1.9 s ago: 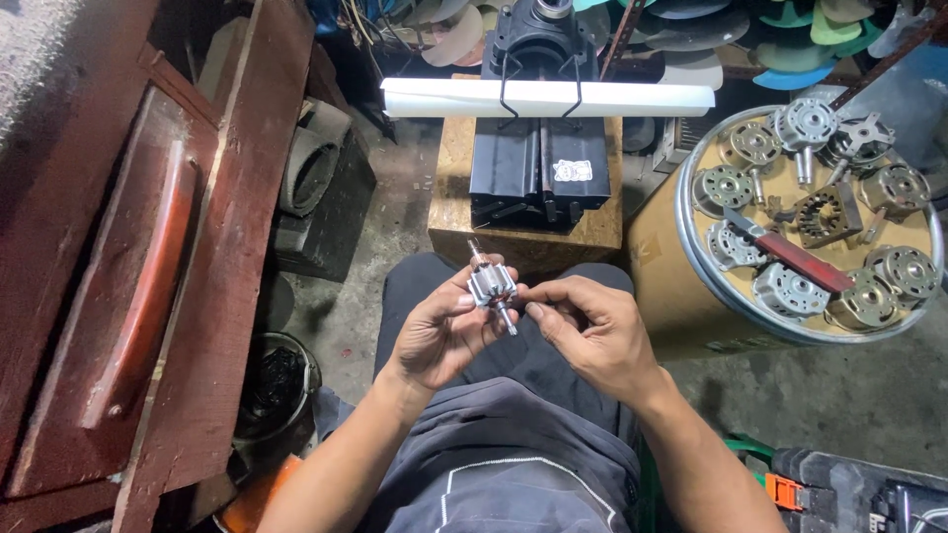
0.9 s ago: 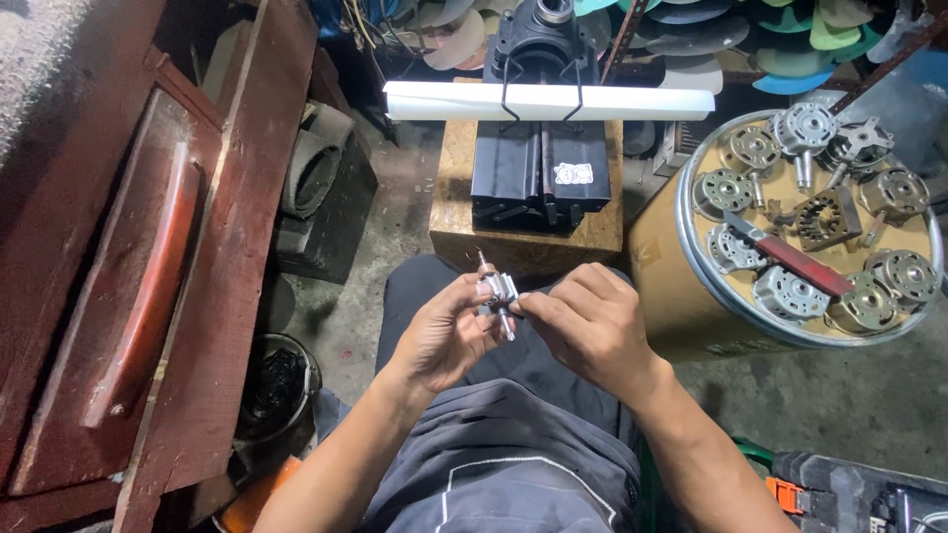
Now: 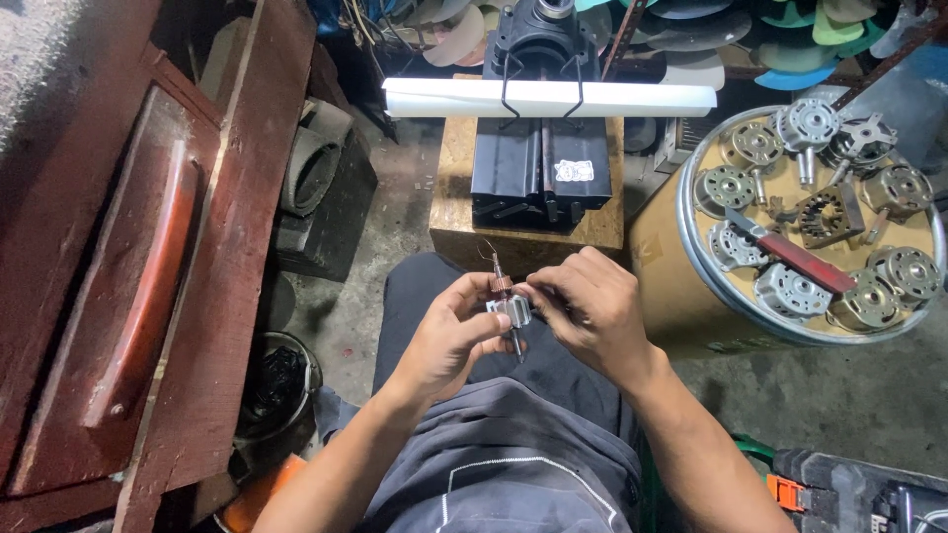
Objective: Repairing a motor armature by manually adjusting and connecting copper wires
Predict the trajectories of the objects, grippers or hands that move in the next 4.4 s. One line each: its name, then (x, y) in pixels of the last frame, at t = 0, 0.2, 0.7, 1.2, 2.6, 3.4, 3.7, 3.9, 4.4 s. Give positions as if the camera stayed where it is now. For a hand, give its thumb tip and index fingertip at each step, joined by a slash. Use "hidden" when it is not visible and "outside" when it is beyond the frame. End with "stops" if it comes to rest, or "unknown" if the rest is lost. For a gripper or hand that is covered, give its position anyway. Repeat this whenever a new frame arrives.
left hand: (515, 319)/(514, 285) (511, 324)/(513, 277) (505, 336)/(515, 289) (486, 325)/(499, 275) (491, 293)/(496, 287) (481, 296)/(512, 294) stops
right hand: (525, 279)/(529, 281) (527, 280)/(537, 284) (538, 277)/(553, 288) (539, 291)/(552, 299) (525, 300)/(524, 303) (513, 271)/(523, 271) (508, 269)/(518, 270) (504, 273)/(515, 275) (500, 279)/(510, 283)

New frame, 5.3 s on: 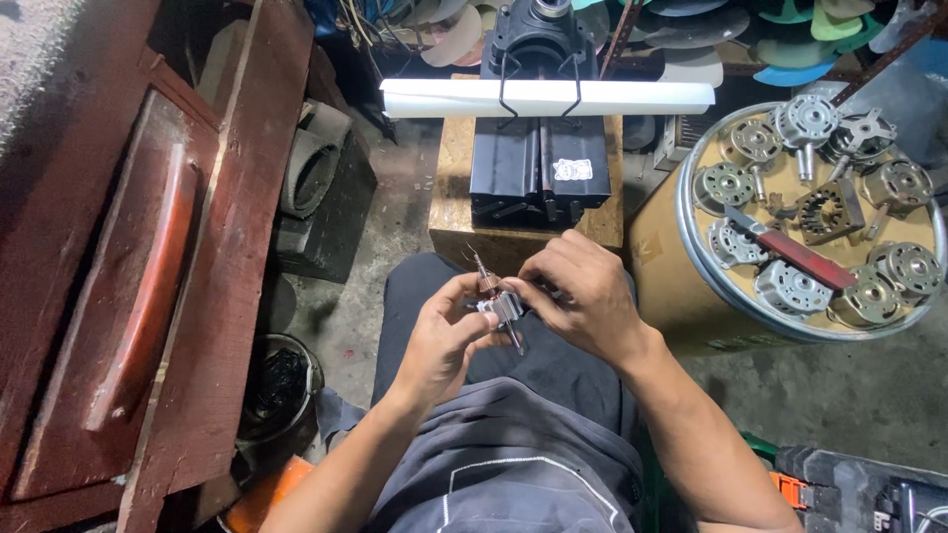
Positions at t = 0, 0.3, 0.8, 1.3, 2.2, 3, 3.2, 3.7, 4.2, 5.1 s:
motor armature with copper wire windings: (501, 306) (499, 306) (500, 316) (495, 317) (483, 289) (492, 300) (495, 305) stops
left hand: (499, 318)/(499, 282) (496, 327)/(497, 278) (491, 333)/(499, 291) (486, 338)/(496, 293) (466, 310)/(491, 266) (482, 292)/(491, 285) (487, 295)/(491, 291) (493, 300)/(486, 297) (493, 302)/(491, 295) (505, 330)/(502, 286)
right hand: (507, 278)/(523, 283) (515, 281)/(533, 289) (525, 280)/(546, 290) (525, 288)/(544, 296) (520, 318)/(512, 311) (511, 297)/(510, 296) (514, 287)/(514, 290) (514, 287)/(516, 286) (516, 287)/(517, 286) (515, 287)/(525, 290)

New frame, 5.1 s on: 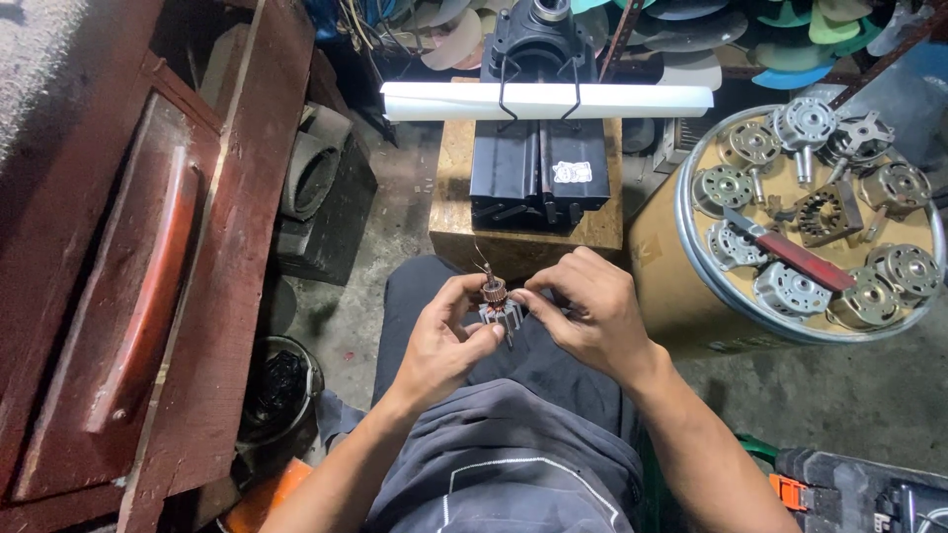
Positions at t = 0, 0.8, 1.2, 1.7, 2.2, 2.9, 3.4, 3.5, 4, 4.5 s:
motor armature with copper wire windings: (499, 311) (503, 323) (500, 326) (476, 301) (479, 290) (486, 296) (492, 305) (494, 307) (500, 317) (502, 322)
left hand: (506, 331)/(502, 287) (497, 341)/(505, 297) (494, 342)/(505, 302) (461, 323)/(480, 273) (459, 311)/(485, 263) (474, 292)/(474, 285) (489, 297)/(484, 293) (491, 300)/(486, 294) (504, 330)/(503, 294) (494, 341)/(502, 298)
right hand: (516, 288)/(526, 291) (532, 281)/(548, 292) (532, 284)/(546, 294) (526, 301)/(528, 304) (522, 318)/(514, 314) (510, 306)/(505, 308) (516, 296)/(515, 298) (516, 292)/(516, 295) (515, 290)/(517, 290) (527, 287)/(542, 294)

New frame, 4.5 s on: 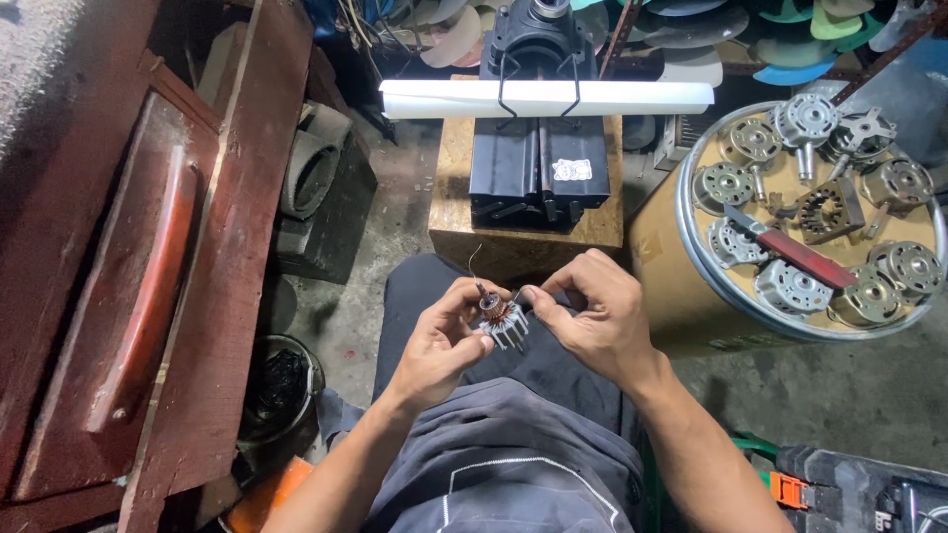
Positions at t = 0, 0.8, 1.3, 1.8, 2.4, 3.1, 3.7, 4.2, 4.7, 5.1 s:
motor armature with copper wire windings: (502, 321) (499, 327) (478, 309) (477, 293) (485, 289) (491, 299) (495, 305) (503, 317) stops
left hand: (494, 340)/(502, 297) (495, 346)/(500, 306) (464, 331)/(477, 279) (459, 317)/(482, 268) (466, 299)/(480, 268) (485, 289)/(481, 286) (491, 297)/(487, 292) (511, 329)/(504, 294) (501, 339)/(506, 290) (490, 343)/(506, 291)
right hand: (527, 287)/(542, 294) (531, 287)/(548, 296) (528, 296)/(533, 297) (520, 318)/(511, 313) (517, 310)/(508, 310) (515, 297)/(510, 298) (519, 286)/(517, 285) (515, 286)/(518, 287) (527, 282)/(543, 291) (532, 281)/(547, 290)

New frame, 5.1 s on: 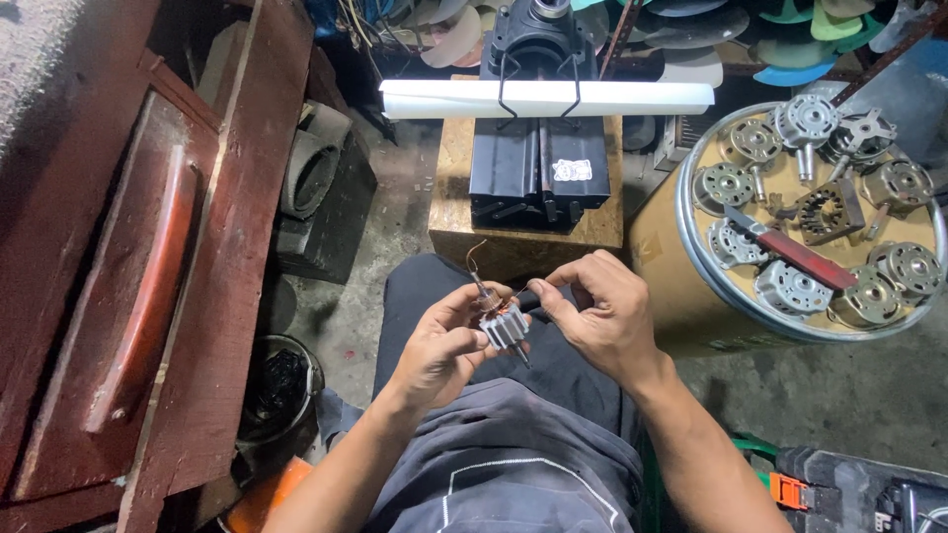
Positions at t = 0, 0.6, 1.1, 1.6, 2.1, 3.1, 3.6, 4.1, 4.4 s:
motor armature with copper wire windings: (502, 323) (497, 331) (497, 331) (491, 328) (493, 330) (483, 298) (489, 294) (489, 302) (490, 307)
left hand: (491, 343)/(506, 290) (492, 352)/(504, 308) (491, 354)/(506, 312) (481, 348)/(491, 306) (481, 350)/(493, 309) (466, 324)/(488, 272) (470, 311)/(486, 274) (478, 299)/(481, 285) (485, 299)/(485, 287)
right hand: (532, 281)/(548, 289) (533, 285)/(547, 294) (535, 287)/(548, 295) (535, 294)/(546, 303) (539, 290)/(550, 300) (525, 329)/(514, 320) (528, 331)/(514, 322) (516, 314)/(507, 313) (513, 306)/(508, 305)

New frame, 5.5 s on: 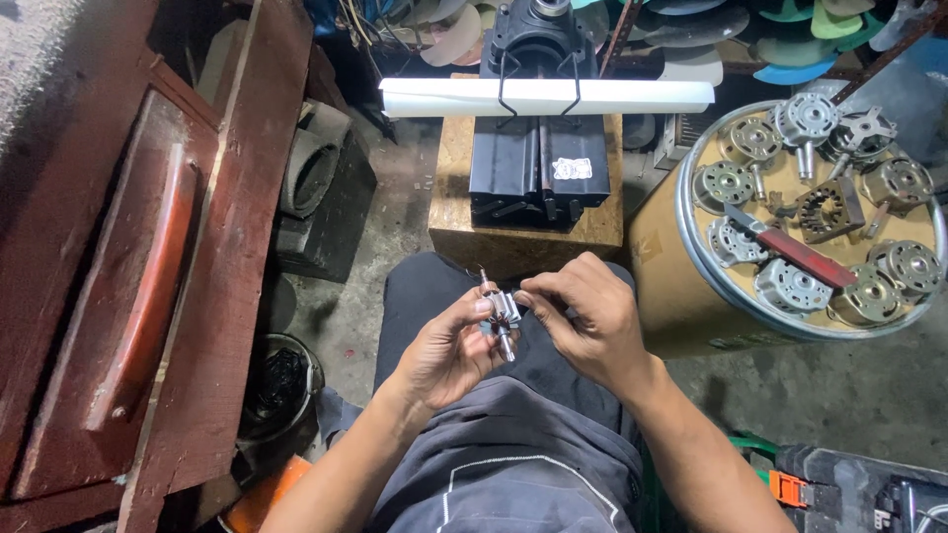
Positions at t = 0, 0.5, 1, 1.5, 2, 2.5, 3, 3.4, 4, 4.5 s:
left hand: (496, 305)/(496, 292) (497, 307)/(499, 295) (503, 321)/(503, 299) (511, 335)/(500, 292) (508, 339)/(502, 290) (500, 338)/(502, 287) (499, 342)/(504, 296) (494, 344)/(499, 301) (473, 331)/(492, 280) (469, 316)/(491, 272)
right hand: (524, 290)/(522, 288) (524, 289)/(523, 287) (518, 291)/(517, 293) (517, 296)/(518, 295) (525, 290)/(531, 293) (527, 290)/(537, 296) (528, 292)/(538, 299) (528, 292)/(537, 300) (526, 316)/(520, 312) (524, 318)/(514, 317)

